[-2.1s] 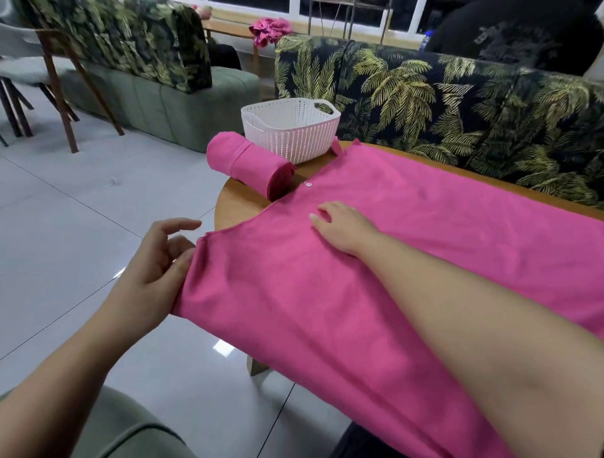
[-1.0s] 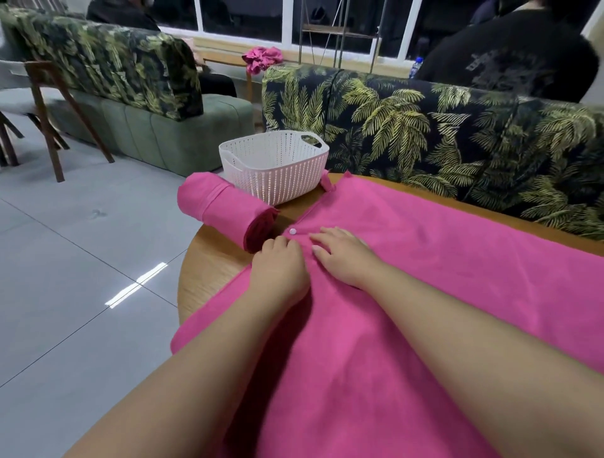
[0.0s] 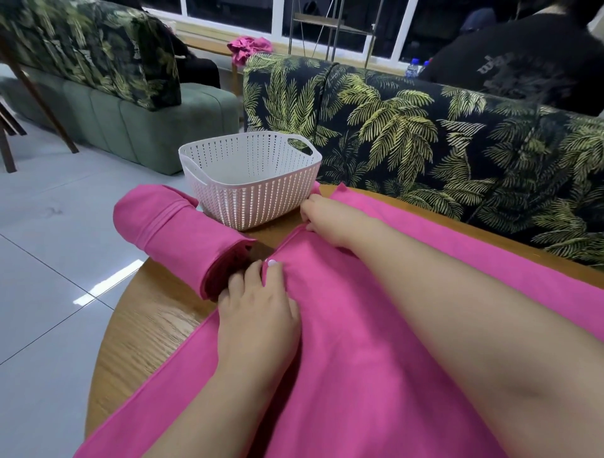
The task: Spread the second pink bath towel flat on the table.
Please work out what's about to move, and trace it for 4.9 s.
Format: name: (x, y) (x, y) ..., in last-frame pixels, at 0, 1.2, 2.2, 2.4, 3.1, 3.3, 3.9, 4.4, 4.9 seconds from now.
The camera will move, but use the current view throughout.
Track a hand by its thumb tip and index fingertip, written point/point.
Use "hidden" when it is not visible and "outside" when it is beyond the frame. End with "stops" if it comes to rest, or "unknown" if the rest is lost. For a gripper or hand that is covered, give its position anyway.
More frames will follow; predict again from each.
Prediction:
pink bath towel: (406, 345) (464, 375) (551, 379) (563, 391) outside outside outside outside outside
left hand: (282, 303)/(272, 288) (331, 307)/(315, 267) (535, 340)/(503, 292) (515, 318)/(504, 298) outside outside outside outside outside
right hand: (308, 221)/(305, 211) (403, 292)/(394, 277) outside outside outside outside unknown

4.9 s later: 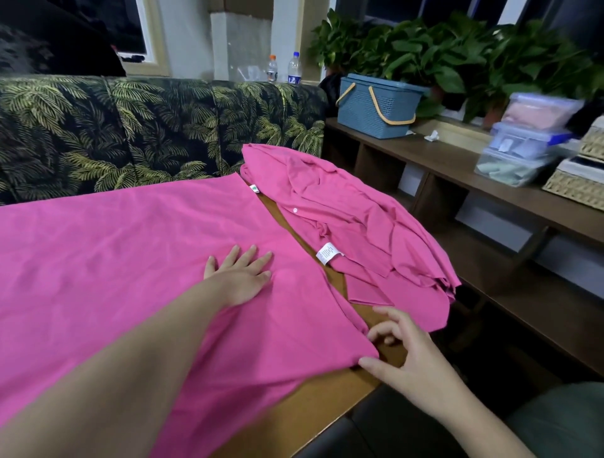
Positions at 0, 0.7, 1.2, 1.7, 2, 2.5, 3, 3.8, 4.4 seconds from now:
pink bath towel: (123, 293) (133, 291) (146, 300) (131, 309) (113, 321) (116, 302) (48, 336) (0, 346) (4, 345)
left hand: (267, 269)/(270, 249) (269, 270)/(270, 248) (272, 271)/(271, 248) (259, 270)/(253, 250) (150, 300)/(134, 272) (144, 282)/(131, 254) (176, 398)/(195, 325) (124, 397)/(145, 376) (117, 411)/(115, 422)
right hand: (355, 360)/(369, 308) (384, 314)/(376, 330) (377, 350)/(413, 377) (343, 324)/(344, 319) (250, 294)/(253, 269) (240, 268)/(246, 244) (265, 343)/(254, 305) (271, 351)/(261, 351) (260, 336)/(257, 334)

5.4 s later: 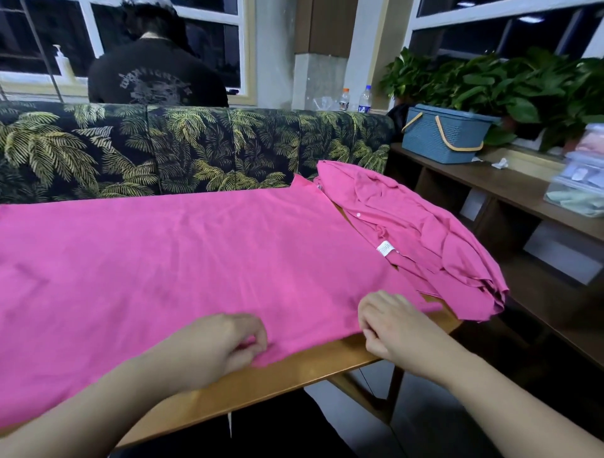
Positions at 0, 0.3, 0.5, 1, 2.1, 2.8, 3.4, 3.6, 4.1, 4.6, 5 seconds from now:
pink bath towel: (184, 274) (182, 273) (189, 272) (202, 265) (172, 284) (165, 284) (145, 293) (142, 293) (137, 288) (146, 294) (141, 294)
left hand: (266, 344)/(267, 346) (297, 282)/(299, 264) (306, 277)/(312, 262) (323, 292)/(320, 268) (273, 352)/(292, 314) (144, 380)/(170, 357) outside/(46, 382) outside outside outside outside
right hand: (371, 334)/(371, 333) (368, 340)/(369, 341) (370, 340)/(370, 340) (369, 337)/(357, 312) (304, 306)/(293, 282) (162, 331)/(152, 301) (95, 426)/(58, 414) (52, 447)/(61, 409) (60, 366)/(73, 362) (31, 369)/(63, 372) (45, 334)/(50, 328)

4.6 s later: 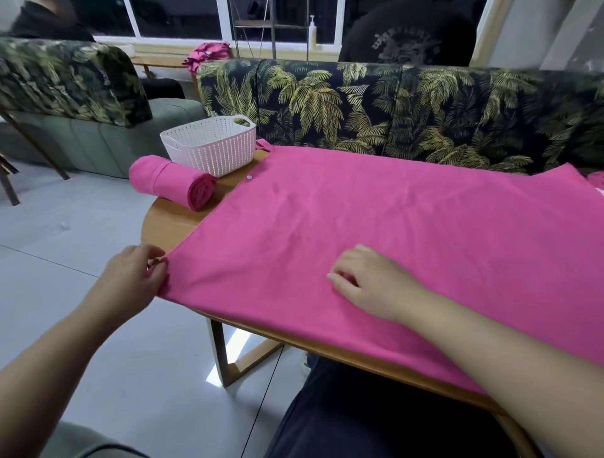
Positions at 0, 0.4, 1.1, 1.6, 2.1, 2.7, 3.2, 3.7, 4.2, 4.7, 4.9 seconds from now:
pink bath towel: (406, 250) (396, 248) (390, 246) (391, 252) (395, 256) (394, 260) (386, 253) (391, 259) (407, 247) (443, 244) (449, 250)
left hand: (162, 263)/(165, 260) (194, 234)/(194, 247) (194, 250)/(174, 263) (171, 262)/(156, 248) (251, 324)/(261, 308) (270, 280)/(252, 292) (265, 258)/(267, 230) (227, 329)/(248, 294) (188, 259)/(209, 242) (368, 170)/(373, 152) (449, 227)/(446, 214)
right hand: (325, 275)/(337, 286) (323, 251)/(321, 247) (324, 253)/(321, 230) (323, 259)/(327, 229) (310, 328)/(316, 333) (324, 292)/(334, 301) (344, 260)/(349, 235) (292, 367)/(288, 321) (371, 332)/(373, 333) (534, 301)/(512, 314) outside

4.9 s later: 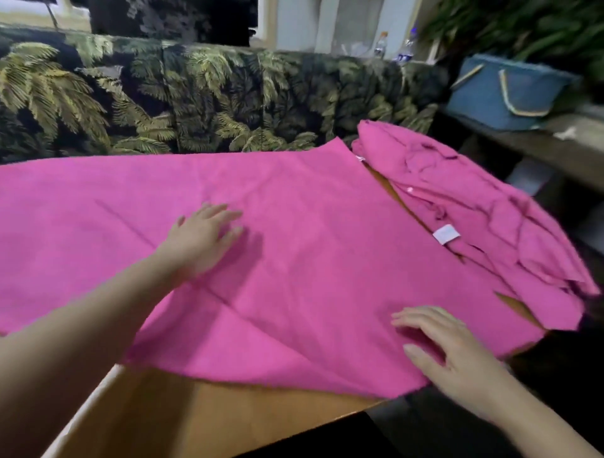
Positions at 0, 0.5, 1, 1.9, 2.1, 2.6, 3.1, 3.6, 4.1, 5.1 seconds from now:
pink bath towel: (241, 260) (248, 254) (204, 249) (217, 233) (219, 237) (223, 313) (228, 315) (245, 286) (306, 252) (309, 254)
left hand: (241, 229)/(241, 213) (295, 328)/(315, 311) (107, 218)/(108, 206) (169, 183)/(161, 177) (168, 192)/(166, 183) (162, 267)/(162, 245) (71, 186)/(84, 187) (227, 212)/(224, 204) (306, 192)/(293, 199) (284, 194)/(276, 203)
right hand: (402, 342)/(387, 326) (497, 331)/(480, 324) (297, 170)/(303, 174) (275, 175)/(276, 171) (281, 184)/(282, 178) (314, 247)/(313, 232) (372, 193)/(370, 198) (382, 196)/(379, 197) (421, 158)/(419, 171) (398, 186)/(401, 192)

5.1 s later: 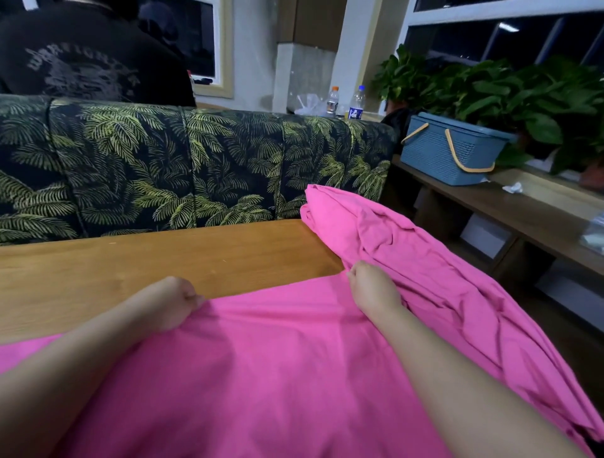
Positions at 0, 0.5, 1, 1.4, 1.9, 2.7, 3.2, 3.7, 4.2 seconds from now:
pink bath towel: (236, 382) (234, 391) (163, 425) (147, 430) (114, 448) outside outside (78, 448) outside
left hand: (202, 297)/(187, 314) (199, 303)/(176, 312) (119, 345)/(108, 348) (83, 344)/(84, 322) outside outside outside outside outside
right hand: (351, 269)/(356, 275) (348, 273)/(349, 265) (271, 299)/(288, 293) (265, 304)/(286, 277) (231, 314)/(225, 283) (82, 358)/(99, 315) (112, 324)/(112, 320) (127, 312)/(142, 316) (111, 318)/(98, 315)

